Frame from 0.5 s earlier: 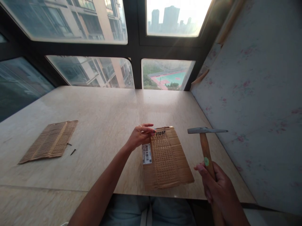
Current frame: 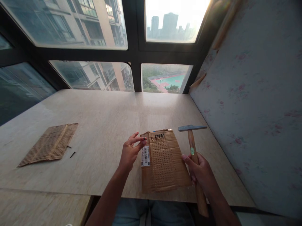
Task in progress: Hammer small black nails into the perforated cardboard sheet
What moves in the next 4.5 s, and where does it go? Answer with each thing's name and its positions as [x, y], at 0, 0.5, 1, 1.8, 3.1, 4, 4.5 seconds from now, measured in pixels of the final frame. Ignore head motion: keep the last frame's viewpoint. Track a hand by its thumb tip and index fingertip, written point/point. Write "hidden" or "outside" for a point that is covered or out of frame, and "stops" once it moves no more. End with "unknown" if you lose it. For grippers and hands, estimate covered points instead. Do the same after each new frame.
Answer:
wooden-handled hammer: [193, 149] [190, 150] [189, 150] [194, 151] [172, 138] [168, 139] [169, 138]
small black nail: [144, 139] [145, 135] [149, 131] [154, 131] [154, 133] stops
left hand: [146, 141]/[145, 139] [147, 137]/[146, 135] [150, 133]/[149, 131] [156, 132]/[155, 130] [151, 133]/[155, 133] [153, 134]/[156, 134] [153, 134]/[156, 134]
right hand: [183, 155]/[190, 161] [179, 154]/[185, 159] [179, 154]/[184, 159] [184, 154]/[185, 158] [174, 150]/[179, 161] [171, 150]/[176, 159] [171, 149]/[176, 158]

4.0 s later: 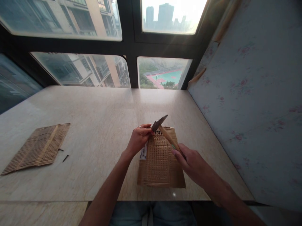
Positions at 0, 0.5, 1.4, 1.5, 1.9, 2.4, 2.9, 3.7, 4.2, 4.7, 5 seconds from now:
wooden-handled hammer: [170, 139] [171, 137] [177, 132] [177, 133] [176, 132] [176, 132] [169, 139] [167, 142] [168, 141] [171, 139] [174, 136]
right hand: [174, 150]/[179, 159] [174, 149]/[179, 158] [170, 142]/[175, 145] [170, 143]/[175, 144] [170, 142]/[174, 143] [171, 142]/[175, 143] [174, 152]/[179, 162] [171, 155]/[175, 162] [172, 153]/[177, 162] [172, 150]/[176, 160] [172, 147]/[177, 157]

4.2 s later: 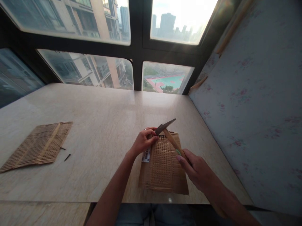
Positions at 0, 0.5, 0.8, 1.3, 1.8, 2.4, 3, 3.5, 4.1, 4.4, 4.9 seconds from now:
wooden-handled hammer: [174, 143] [176, 141] [180, 139] [181, 140] [192, 150] hidden hidden [198, 166] [203, 167] stops
small black nail: [67, 158] [67, 158] [67, 158] [67, 158] [67, 158] [67, 158] [61, 160] [117, 137] [151, 132] [155, 133] [156, 136]
left hand: [158, 137]/[158, 138] [160, 140]/[160, 136] [159, 138]/[159, 137] [159, 139]/[159, 137] [125, 143]/[126, 139] [57, 179]/[54, 174] [67, 159]/[70, 160] [113, 138]/[114, 137] [153, 132]/[152, 129] [156, 133]/[156, 133] [157, 134]/[157, 133]
right hand: [178, 155]/[182, 164] [178, 153]/[181, 162] [178, 149]/[182, 159] [179, 149]/[182, 160] [190, 164]/[195, 177] unknown

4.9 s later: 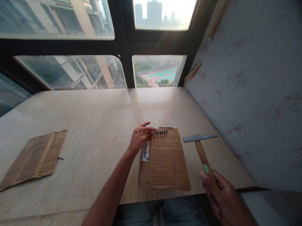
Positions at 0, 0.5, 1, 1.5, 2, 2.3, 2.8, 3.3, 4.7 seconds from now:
wooden-handled hammer: [203, 158] [203, 158] [203, 156] [200, 151] [177, 142] [171, 140] [172, 140] [171, 143] [175, 139]
right hand: [200, 173]/[206, 187] [200, 173]/[205, 186] [199, 171]/[206, 184] [196, 166]/[202, 178] [180, 158]/[183, 167] [174, 153]/[178, 162] [175, 154]/[178, 162] [175, 155]/[177, 162] [175, 152]/[178, 159]

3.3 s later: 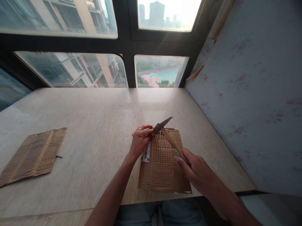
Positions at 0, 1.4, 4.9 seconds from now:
wooden-handled hammer: [173, 143] [176, 140] [200, 156]
small black nail: [59, 157] [59, 157] [142, 130]
left hand: [153, 133]/[157, 134] [156, 134]/[155, 134] [142, 133]/[142, 131]
right hand: [177, 155]/[178, 163] [177, 152]/[179, 160] [196, 173]/[197, 179]

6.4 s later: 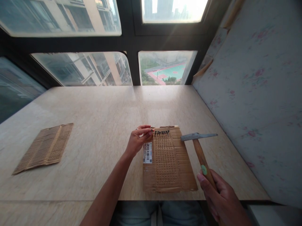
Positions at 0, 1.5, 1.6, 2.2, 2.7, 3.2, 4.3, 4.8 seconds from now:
wooden-handled hammer: [202, 159] [192, 148] [185, 145] [173, 141] [171, 142] [172, 140] [182, 140] [187, 140]
left hand: [153, 133]/[153, 130] [153, 134]/[155, 132] [154, 134]/[155, 132] [153, 134]/[155, 134] [152, 135]/[156, 133] [153, 135]/[156, 132] [157, 135]/[158, 133] [158, 136]/[159, 133]
right hand: [198, 174]/[199, 182] [191, 163]/[194, 176] [185, 161]/[190, 173] [177, 154]/[180, 162] [177, 154]/[180, 161] [177, 154]/[180, 161] [184, 154]/[185, 161] [186, 153]/[190, 163]

